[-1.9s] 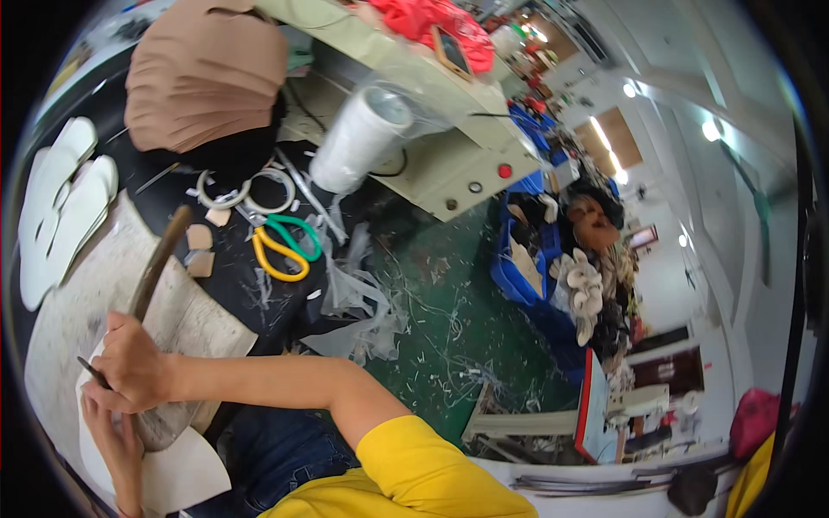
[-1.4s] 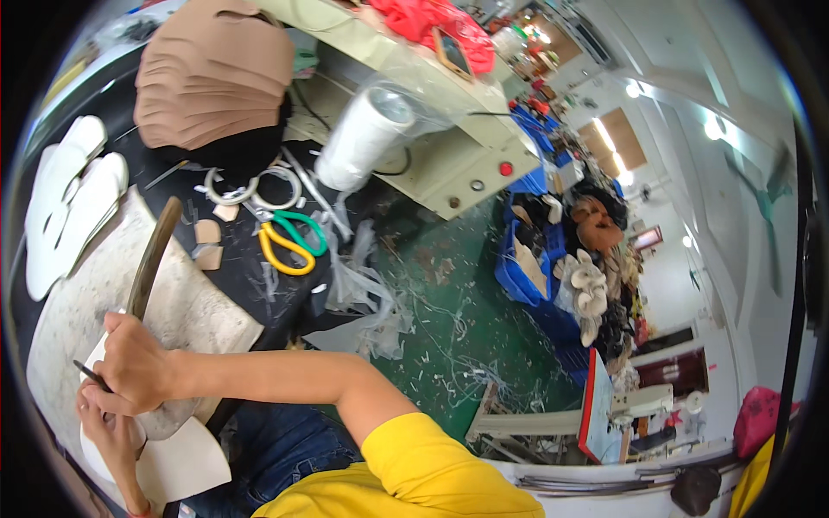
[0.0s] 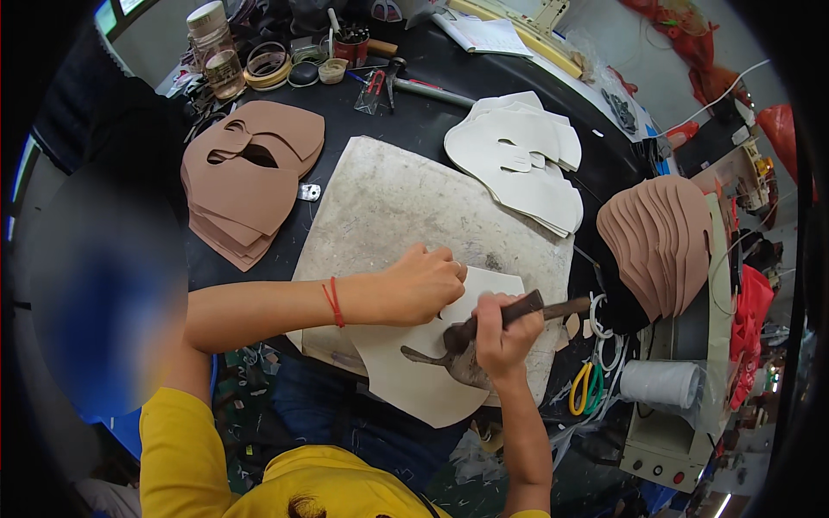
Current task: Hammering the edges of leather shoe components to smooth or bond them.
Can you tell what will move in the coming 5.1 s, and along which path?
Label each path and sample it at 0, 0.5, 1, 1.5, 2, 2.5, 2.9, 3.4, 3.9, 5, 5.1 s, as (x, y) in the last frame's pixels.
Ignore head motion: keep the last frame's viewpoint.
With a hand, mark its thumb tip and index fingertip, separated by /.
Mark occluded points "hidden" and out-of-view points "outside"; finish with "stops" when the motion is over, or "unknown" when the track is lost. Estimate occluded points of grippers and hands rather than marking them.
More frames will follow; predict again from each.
wooden-handled hammer: (512, 315) (502, 293) (500, 284) (525, 342) (516, 355) (505, 354) (502, 318) (519, 366) (511, 369) (474, 320) (476, 323)
white and tan leather shoe upper: (421, 330) (417, 332) (392, 330) (422, 344) (419, 335) (406, 339) (408, 338) (439, 316) (430, 314) (409, 321) (408, 319)
left hand: (441, 305)/(442, 299) (436, 299)/(444, 290) (398, 284)/(412, 270) (413, 344)/(455, 312) (408, 362)/(443, 336) (429, 339)/(432, 332) (428, 339)/(431, 330) (443, 342)/(443, 336) (438, 338)/(443, 332) (408, 339)/(414, 335) (409, 338)/(415, 334)
right hand: (481, 298)/(484, 318) (459, 278)/(467, 294) (426, 272)/(444, 294) (458, 330)/(468, 346) (470, 343)/(480, 353) (467, 337)/(472, 351) (456, 321)/(471, 336) (488, 359)/(491, 374) (498, 366)/(495, 374) (445, 313)/(445, 327) (447, 315)/(448, 328)

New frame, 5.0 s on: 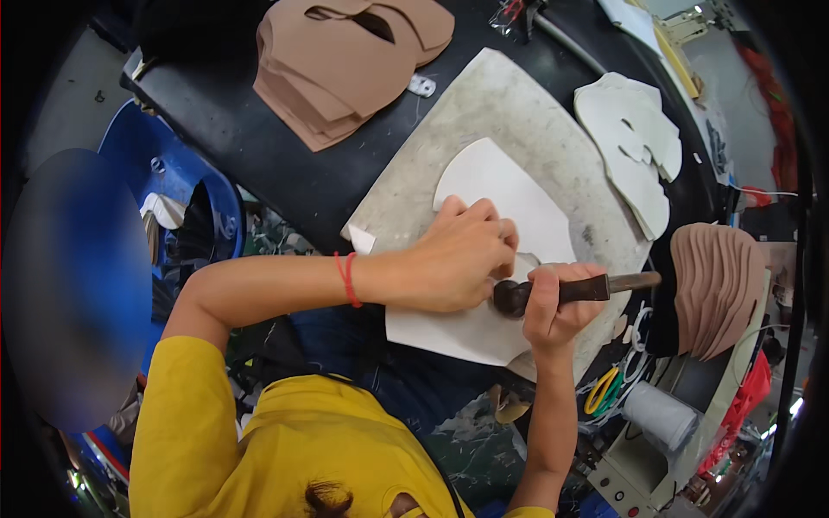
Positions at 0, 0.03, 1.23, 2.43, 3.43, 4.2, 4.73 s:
wooden-handled hammer: (570, 290) (570, 293) (564, 288) (582, 363) (582, 354) (580, 325) (586, 293)
white and tan leather shoe upper: (492, 265) (493, 263) (489, 254) (517, 297) (512, 298) (511, 307) (507, 292)
left hand: (485, 285)/(492, 282) (487, 283)/(493, 282) (504, 272)/(498, 273) (496, 318)/(501, 314) (505, 310)/(506, 310) (496, 281)/(511, 275) (496, 256)/(522, 255)
right hand: (545, 272)/(536, 286) (546, 275)/(537, 288) (557, 272)/(541, 287) (564, 343)/(555, 351) (570, 321)/(552, 333) (552, 279)/(543, 298) (560, 250)/(553, 262)

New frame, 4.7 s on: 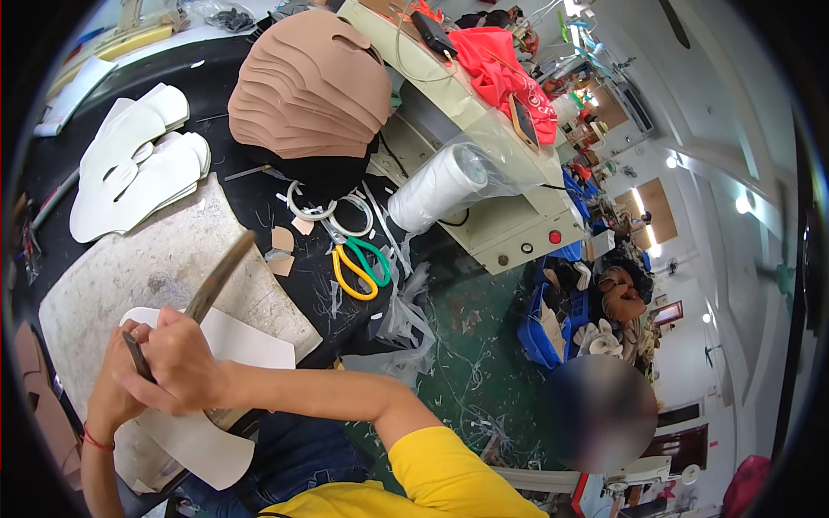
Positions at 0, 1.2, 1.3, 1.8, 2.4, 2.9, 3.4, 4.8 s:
wooden-handled hammer: (185, 324) (215, 368) (192, 338) (206, 363) (175, 343) (155, 331) (158, 342) (184, 376)
white and tan leather shoe upper: (194, 382) (229, 391) (234, 394) (203, 384) stops
left hand: (161, 387)/(163, 362) (192, 382)/(190, 378) (195, 390)/(192, 381) (185, 376)/(182, 369) (167, 375)/(161, 367) (165, 374)/(159, 370) (154, 392)/(159, 367) (172, 417)/(160, 410)
right hand: (127, 371)/(148, 363) (182, 372)/(200, 377) (173, 356)/(189, 360) (178, 368)/(192, 372) (166, 360)/(178, 363) (151, 353)/(162, 356) (144, 359)/(156, 358) (174, 397)/(187, 396)

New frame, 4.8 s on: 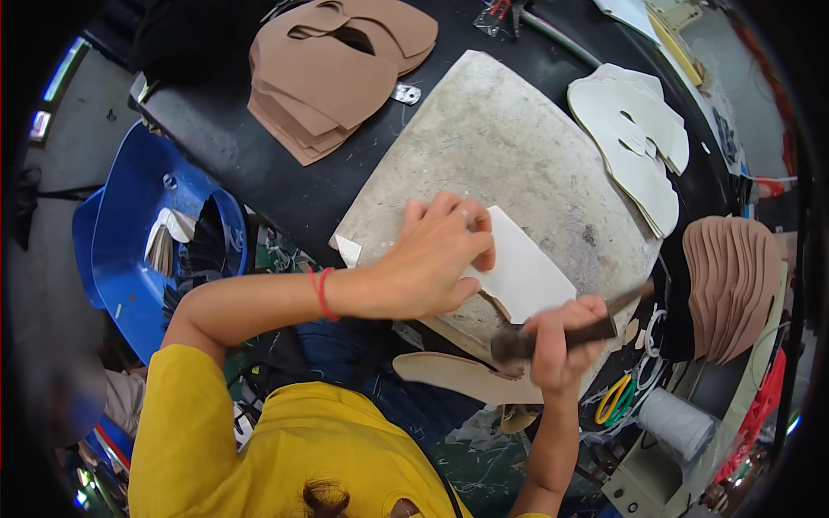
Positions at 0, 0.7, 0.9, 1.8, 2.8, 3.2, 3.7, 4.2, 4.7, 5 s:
wooden-handled hammer: (570, 332) (556, 363) (560, 313) (629, 366) (623, 344) (621, 348) (615, 378) (604, 347) (598, 343) (606, 335)
white and tan leather shoe upper: (486, 285) (492, 282) (496, 274) (352, 51) (338, 52) stops
white and tan leather shoe upper: (627, 140) (627, 140) (627, 140) (627, 140) (630, 132) (509, 246) (475, 266) (475, 271) (476, 263) (476, 261)
left hand: (474, 288)/(478, 272) (447, 260)/(463, 259) (459, 276)/(483, 263) outside (622, 105)/(625, 99) (504, 162)/(526, 146) (522, 312)/(542, 309) (532, 307)/(532, 306) (521, 278)/(524, 272) (512, 272)/(527, 265)
right hand: (536, 317)/(537, 329) (511, 321)/(514, 318) (545, 287)/(543, 299) (641, 355)/(627, 350) (642, 340)/(629, 331) (634, 337)/(621, 332) (632, 365)/(612, 355) (592, 333)/(578, 343) (578, 317)/(575, 328) (580, 304)/(578, 311)

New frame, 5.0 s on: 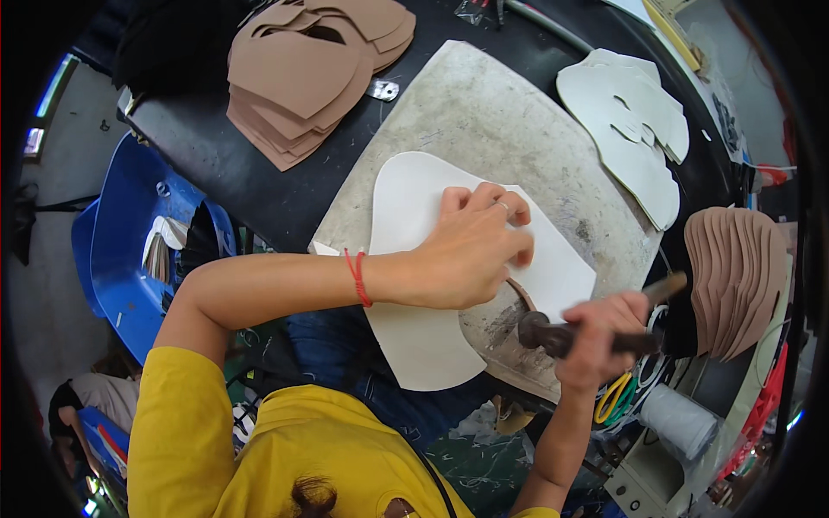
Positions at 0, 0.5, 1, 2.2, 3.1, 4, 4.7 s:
wooden-handled hammer: (598, 334) (595, 329) (577, 317) (576, 265) (558, 359) (584, 364) (578, 348)
white and tan leather shoe upper: (460, 259) (460, 255) (473, 282) (464, 259) (450, 287) (454, 271) (487, 275)
left hand: (499, 268)/(515, 260) (489, 240)/(511, 243) (505, 272)/(507, 271) (501, 240)/(500, 242) (468, 320)/(499, 295) (493, 298)/(495, 288) (504, 313)/(505, 304)
right hand: (571, 301)/(569, 309) (574, 302)/(569, 308) (560, 293)/(552, 305) (549, 257)/(552, 272) (528, 333)/(529, 338) (562, 341)/(561, 351) (555, 339)/(555, 348)

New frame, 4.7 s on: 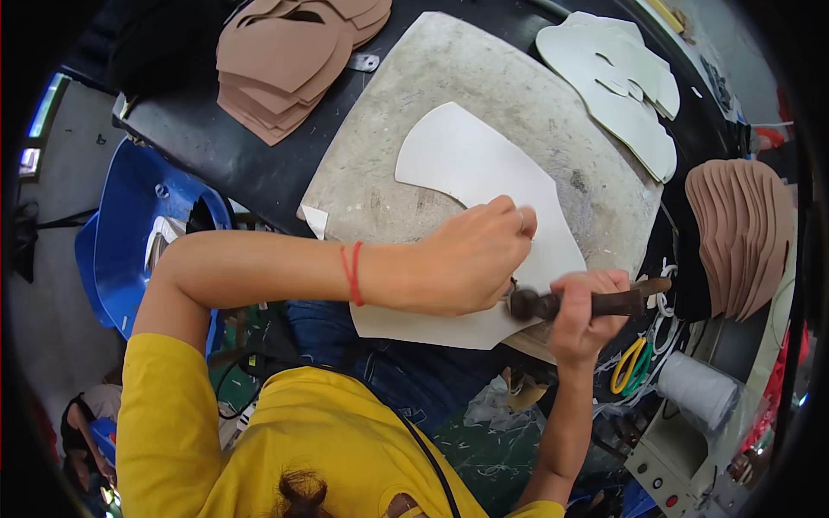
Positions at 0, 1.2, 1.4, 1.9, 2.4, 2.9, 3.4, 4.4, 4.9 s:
wooden-handled hammer: (586, 303) (570, 278) (574, 302) (552, 239) (567, 277) (553, 272) (577, 329) (580, 309) (549, 286)
white and tan leather shoe upper: (486, 240) (489, 234) (480, 231) (473, 228) (481, 229) (489, 244) (487, 263) (492, 258) (478, 247)
left hand: (504, 273)/(505, 263) (477, 257)/(484, 254) (477, 254)/(481, 251) (473, 247)/(479, 251) (487, 246)/(490, 242) (480, 254)/(479, 247) (473, 274)/(480, 271) (493, 262)/(494, 261) (502, 238)/(500, 235)
right hand: (560, 294)/(561, 305) (534, 253)/(534, 265) (539, 264)/(539, 275) (525, 218)/(530, 242) (548, 228)/(536, 255) (549, 247)/(541, 263) (537, 284)/(541, 303) (575, 272)/(553, 284) (552, 256)/(541, 263)

